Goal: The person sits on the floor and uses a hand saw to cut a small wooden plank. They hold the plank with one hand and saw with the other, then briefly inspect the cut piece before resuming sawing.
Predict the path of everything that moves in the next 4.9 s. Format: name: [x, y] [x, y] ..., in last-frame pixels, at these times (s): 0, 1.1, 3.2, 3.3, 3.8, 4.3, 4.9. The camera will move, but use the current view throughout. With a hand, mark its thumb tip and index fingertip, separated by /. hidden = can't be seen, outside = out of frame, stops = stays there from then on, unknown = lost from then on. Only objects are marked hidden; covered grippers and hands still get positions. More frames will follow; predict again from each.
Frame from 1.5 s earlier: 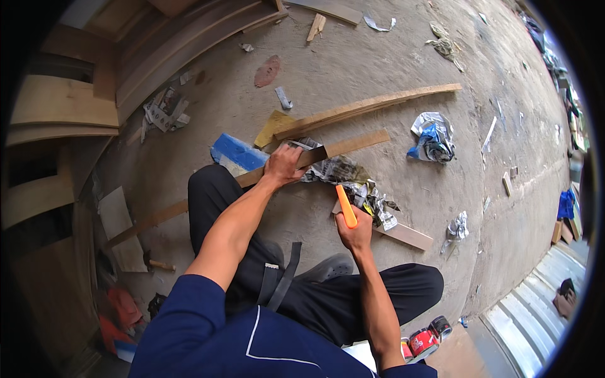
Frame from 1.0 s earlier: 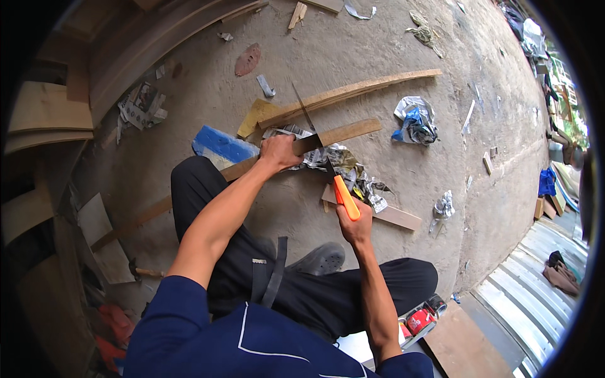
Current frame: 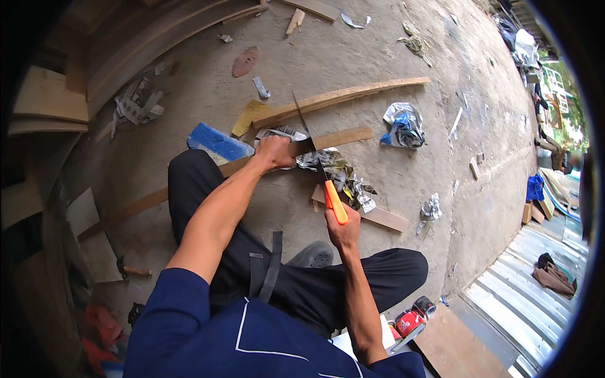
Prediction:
hand saw with orange handle: [323, 174] [274, 166] [273, 176] [273, 176] [269, 168] [272, 169] [275, 168]
long thin wooden plank: [233, 167] [199, 168] stops
left hand: [289, 160]/[283, 149] [252, 157]/[244, 139] [257, 156]/[250, 143] [258, 156]/[250, 143] [259, 156]/[250, 142] [253, 156]/[245, 142] [255, 152]/[245, 141]
right hand: [329, 209]/[332, 215] [283, 203]/[288, 207] [279, 213]/[284, 216] [280, 213]/[284, 216] [274, 207]/[280, 212] [280, 209]/[285, 214] [283, 210]/[288, 215]

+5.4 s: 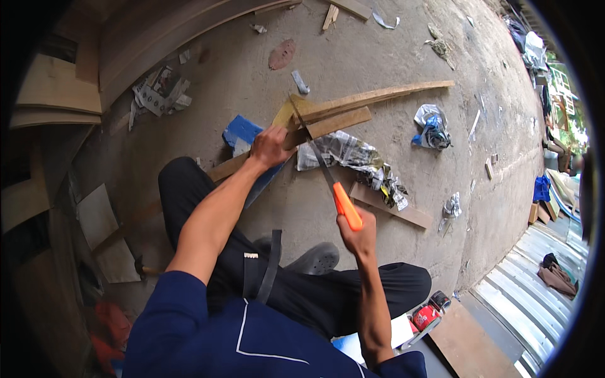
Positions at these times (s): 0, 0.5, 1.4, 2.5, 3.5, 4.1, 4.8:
hand saw with orange handle: [328, 174] [333, 186] [323, 164] [323, 161] [326, 172] [325, 148] [330, 168]
right hand: [341, 216]/[343, 218] [340, 219]/[343, 222] [334, 201]/[339, 204] [334, 201]/[341, 206] [337, 205]/[342, 207] [332, 184]/[338, 188] [343, 206]/[347, 208]

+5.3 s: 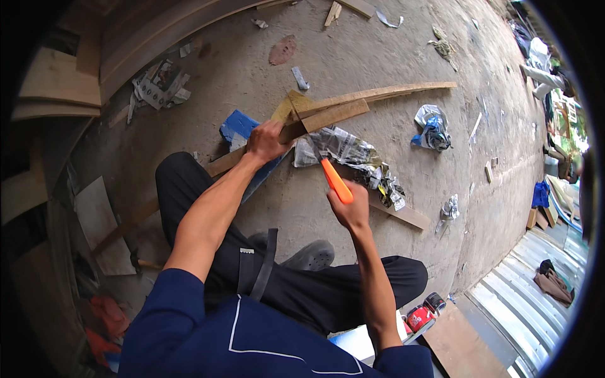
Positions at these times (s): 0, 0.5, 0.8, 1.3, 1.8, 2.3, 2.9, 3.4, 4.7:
right hand: [331, 194]/[337, 196] [327, 186]/[333, 190] [327, 189]/[332, 191] [324, 183]/[329, 186] [330, 200]/[335, 204] [328, 204]/[332, 205] [328, 201]/[334, 204] [327, 192]/[332, 196] [332, 195]/[339, 197]

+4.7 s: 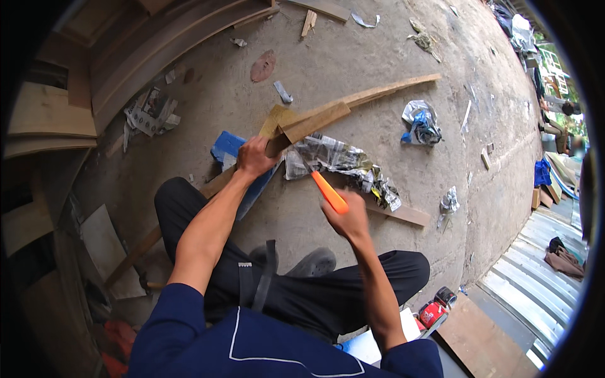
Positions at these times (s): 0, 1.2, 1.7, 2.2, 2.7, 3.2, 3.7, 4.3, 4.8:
hand saw with orange handle: [310, 169] [307, 173] [304, 159] [301, 157] [301, 160] [307, 174] [310, 182] [309, 182] [326, 183]
right hand: [324, 203]/[331, 204] [314, 207]/[320, 211] [314, 195]/[321, 199] [312, 192]/[319, 195] [313, 194]/[321, 198] [320, 212]/[326, 214] [324, 219]/[328, 220] [320, 219]/[322, 220] [336, 221]/[339, 223]

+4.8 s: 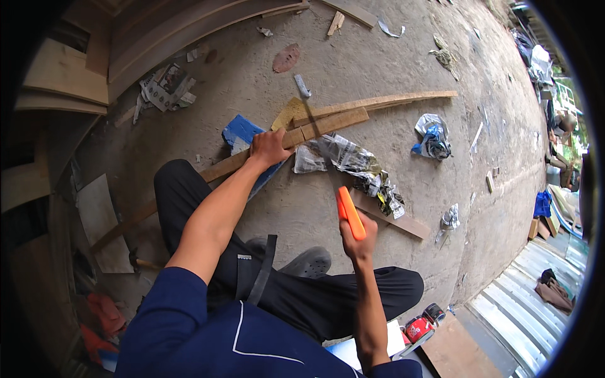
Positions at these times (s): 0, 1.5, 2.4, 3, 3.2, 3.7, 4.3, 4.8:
hand saw with orange handle: [337, 181] [311, 146] [319, 168] [317, 175] [317, 164] [311, 153] [326, 179] [309, 135]
right hand: [341, 221]/[344, 224] [315, 177]/[321, 183] [328, 207]/[331, 209] [323, 210]/[329, 215] [322, 200]/[327, 205] [314, 183]/[320, 187] [329, 212]/[335, 216] [312, 168]/[320, 173]

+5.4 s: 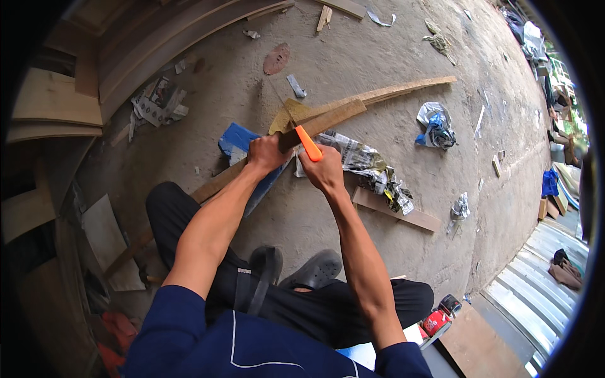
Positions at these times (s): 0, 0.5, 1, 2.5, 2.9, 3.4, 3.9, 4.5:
hand saw with orange handle: [297, 126] [315, 162] [324, 177] [315, 169] [303, 138] [310, 147] [304, 139] [304, 139]
right hand: [306, 155]/[313, 160] [326, 198]/[333, 201] [335, 212]/[340, 214] [327, 205]/[333, 205] [313, 174]/[321, 176] [319, 181]/[325, 182] [314, 170]/[323, 174] [314, 174]/[322, 176]

